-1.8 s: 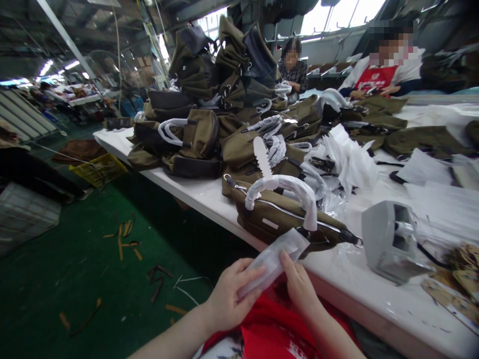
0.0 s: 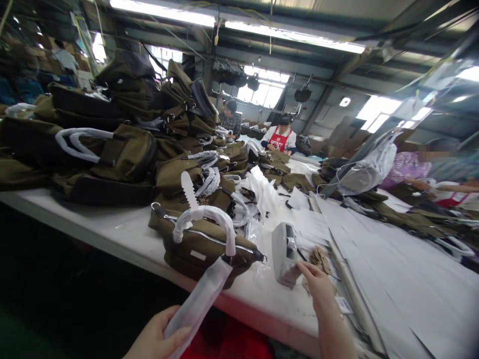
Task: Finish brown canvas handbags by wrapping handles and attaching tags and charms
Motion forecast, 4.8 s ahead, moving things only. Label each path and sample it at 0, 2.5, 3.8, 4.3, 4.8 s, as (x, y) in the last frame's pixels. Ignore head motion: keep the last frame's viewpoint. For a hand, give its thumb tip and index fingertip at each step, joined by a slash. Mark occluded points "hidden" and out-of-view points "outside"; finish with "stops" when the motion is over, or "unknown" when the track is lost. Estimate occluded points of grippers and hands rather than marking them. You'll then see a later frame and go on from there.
white protective sleeve over bag charm: (199, 302) (207, 293) (255, 282) stops
brown hang tag with barcode label: hidden hidden (311, 284) (307, 288) (289, 297)
left hand: (191, 323)/(193, 321) (191, 317)/(190, 284) (177, 278)/(155, 260) unknown
right hand: (299, 262)/(299, 264) (200, 312)/(199, 303) (317, 293)/(319, 287) (315, 293)/(311, 293) (304, 320)/(302, 327)

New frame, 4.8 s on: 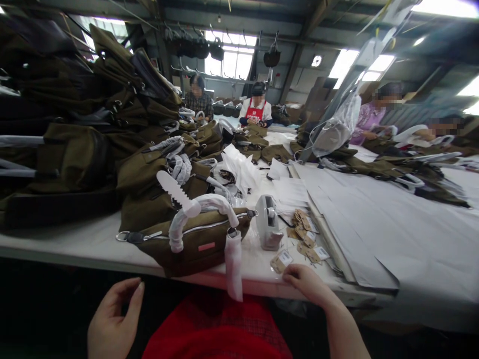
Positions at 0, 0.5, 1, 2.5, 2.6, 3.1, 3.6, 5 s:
brown hang tag with barcode label: (281, 261) (281, 261) (281, 261) (281, 261) (281, 261) (277, 257) (292, 257) (273, 280)
right hand: (285, 276)/(285, 281) (279, 283)/(280, 289) (293, 287)/(293, 293) (300, 279)/(297, 280) (300, 279)/(297, 280) (303, 273)/(298, 274) (298, 268)/(295, 270) (277, 295)/(274, 296)

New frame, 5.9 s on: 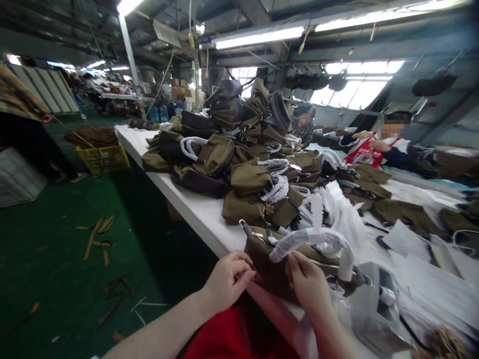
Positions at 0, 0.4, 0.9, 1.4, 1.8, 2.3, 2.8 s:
brown hang tag with barcode label: (254, 275) (250, 270) (250, 268) hidden hidden hidden (271, 276)
left hand: (252, 269)/(254, 279) (258, 248)/(257, 254) (255, 247)/(252, 259) (244, 240)/(247, 257) (257, 302)/(257, 292) (266, 293)/(264, 292) (252, 266)/(255, 266)
right hand: (286, 255)/(284, 267) (277, 259)/(283, 274) (283, 259)/(285, 271) (276, 256)/(280, 268) (277, 257)/(280, 271) (276, 257)/(281, 270) (275, 257)/(272, 264)

